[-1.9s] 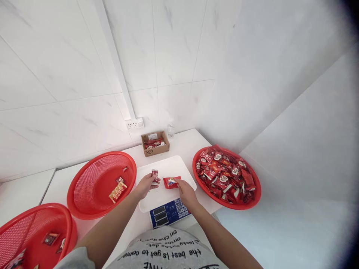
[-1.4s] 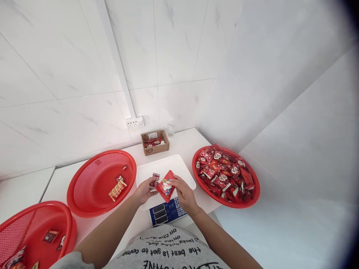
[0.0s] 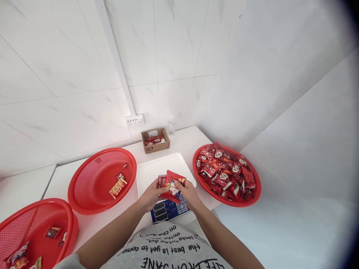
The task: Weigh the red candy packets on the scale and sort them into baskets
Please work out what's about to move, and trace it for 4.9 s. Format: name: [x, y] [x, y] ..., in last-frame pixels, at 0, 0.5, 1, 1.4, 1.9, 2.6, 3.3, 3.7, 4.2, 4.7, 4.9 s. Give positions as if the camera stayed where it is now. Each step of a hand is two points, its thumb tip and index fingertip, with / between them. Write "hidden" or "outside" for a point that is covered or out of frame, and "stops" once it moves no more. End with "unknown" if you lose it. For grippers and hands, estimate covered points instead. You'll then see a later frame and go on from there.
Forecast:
large red cartoon snack packet: [173, 188] [174, 188] [170, 187] [174, 184] [171, 191] [120, 167] [106, 175] stops
dark red packet with white edges: [162, 182] [162, 183] [158, 181] [157, 179] [164, 190] [135, 195] [110, 200] stops
left hand: [170, 188]/[170, 180] [171, 188]/[171, 182] [169, 187]/[166, 180] [155, 174]/[160, 175] [169, 193]/[171, 190] [119, 170]/[119, 169] [143, 179]/[142, 178] [151, 186]/[149, 185] [152, 189]/[152, 188] stops
right hand: [174, 180]/[172, 181] [174, 181]/[172, 182] [172, 182]/[168, 183] [176, 179]/[173, 179] [172, 183]/[167, 184] [184, 182]/[181, 179] [210, 176]/[205, 172] [205, 175]/[209, 168] [201, 173]/[206, 162] [209, 171]/[206, 168] [215, 165]/[215, 163]

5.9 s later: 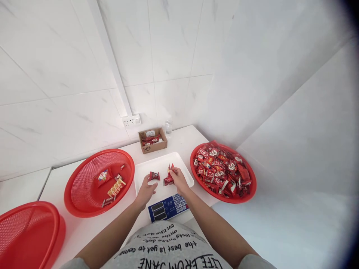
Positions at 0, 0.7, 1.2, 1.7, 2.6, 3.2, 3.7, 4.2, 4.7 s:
red and white candy packet: [168, 180] [160, 182] [159, 186] [160, 187] [159, 184] [161, 184] [160, 186] [160, 183] hidden
red candy packet with gold picture: [172, 169] [165, 166] [170, 166] [175, 166] [166, 173] [166, 174] [167, 175] [167, 176] [166, 173]
red-orange candy packet: [168, 170] [161, 171] [162, 171] [169, 174] [169, 179] hidden hidden hidden [171, 174]
left hand: [158, 181]/[152, 174] [164, 198]/[167, 186] [156, 193]/[161, 187] [159, 192]/[161, 187] [159, 187]/[162, 182] [167, 187]/[166, 188] [165, 188]/[163, 193] [159, 190]/[162, 180] [163, 190]/[166, 177]
right hand: [170, 170]/[171, 169] [168, 176]/[163, 169] [167, 176]/[161, 173] [173, 173]/[172, 166] [169, 181]/[165, 177] [167, 178]/[166, 182] [167, 180]/[167, 183] [170, 186]/[167, 179] [173, 181]/[170, 175]

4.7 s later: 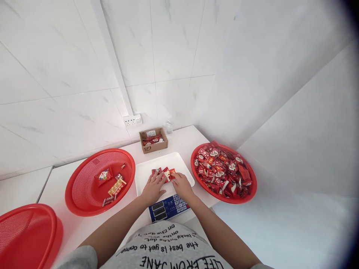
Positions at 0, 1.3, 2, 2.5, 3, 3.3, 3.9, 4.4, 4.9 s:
red-orange candy packet: [172, 173] [173, 175] [165, 184] [166, 185] [171, 185] [174, 183] [174, 184] [180, 192] [183, 191]
left hand: [164, 190]/[167, 177] [168, 184]/[167, 175] [169, 187]/[167, 190] [169, 190]/[165, 194] [170, 192]/[168, 195] [172, 191]/[168, 195] [170, 190]/[167, 195] [172, 195]/[168, 198] [173, 192]/[169, 196]
right hand: [174, 181]/[170, 175] [174, 182]/[171, 176] [166, 191]/[169, 197] [165, 195]/[165, 200] [169, 194]/[171, 200] stops

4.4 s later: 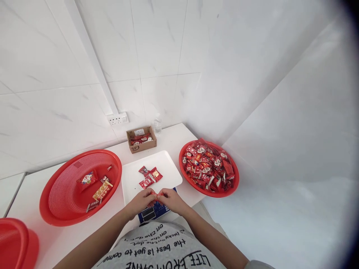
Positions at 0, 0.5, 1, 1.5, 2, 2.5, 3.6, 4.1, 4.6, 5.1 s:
large red cartoon snack packet: [87, 180] [87, 180] [87, 180] [87, 180] [87, 180] [87, 180] [85, 235] hidden hidden hidden
dark red packet with white edges: [93, 205] [93, 205] [93, 205] [93, 205] [93, 205] [93, 205] outside [28, 264] [18, 254] [5, 244]
red-orange candy packet: [155, 197] [157, 195] [156, 183] [148, 180] [139, 183] stops
red plastic mesh basket: [81, 188] [81, 188] [81, 188] [81, 188] [81, 188] [81, 188] [55, 255] [27, 260] outside outside
red plastic mesh basket: [9, 248] [9, 248] [9, 248] [9, 248] [9, 248] [9, 248] [9, 248] [9, 248] [57, 199] [74, 181]
left hand: [158, 195]/[155, 199] [159, 193]/[155, 197] [147, 188]/[150, 181] [155, 186]/[150, 170] [162, 181]/[158, 168] [136, 169]/[134, 159] [21, 242]/[32, 223] unknown
right hand: [157, 196]/[158, 201] [157, 194]/[158, 198] [162, 185]/[164, 189] [161, 183]/[158, 175] [170, 179]/[166, 175] [184, 176]/[181, 173] [186, 176]/[184, 173] stops

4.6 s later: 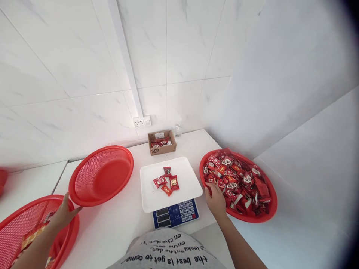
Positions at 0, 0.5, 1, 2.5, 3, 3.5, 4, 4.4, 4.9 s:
dark red packet with white edges: [59, 228] [52, 217] stops
small dark red candy packet: [167, 170] [167, 170] [167, 170] [167, 170] [167, 170] [167, 170] [169, 171] [159, 170] [146, 170]
red and white candy packet: [159, 181] [159, 181] [161, 182] [116, 177] stops
red candy packet with gold picture: [174, 182] [174, 182] [174, 182] [174, 182] [170, 187] [175, 190] [171, 179] [156, 181] [137, 184]
red plastic mesh basket: [80, 195] [104, 176] [109, 179] stops

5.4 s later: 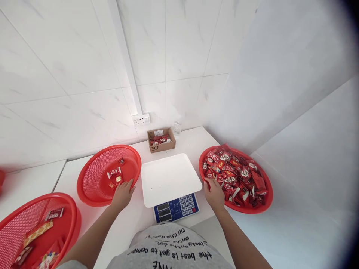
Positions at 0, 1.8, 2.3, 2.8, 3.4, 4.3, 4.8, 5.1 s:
red candy packet with gold lettering: hidden hidden hidden hidden [221, 173] [173, 188] [169, 186] [167, 182]
small bunch of red candy packets: hidden hidden hidden hidden [224, 173] [185, 190] [187, 195] [186, 194]
right hand: [206, 182]/[204, 178] [207, 182]/[204, 178] [208, 176]/[207, 171] [208, 179]/[209, 167] [218, 171]/[219, 169] [181, 187]/[180, 186] [186, 189]/[185, 187] [185, 190]/[184, 187]

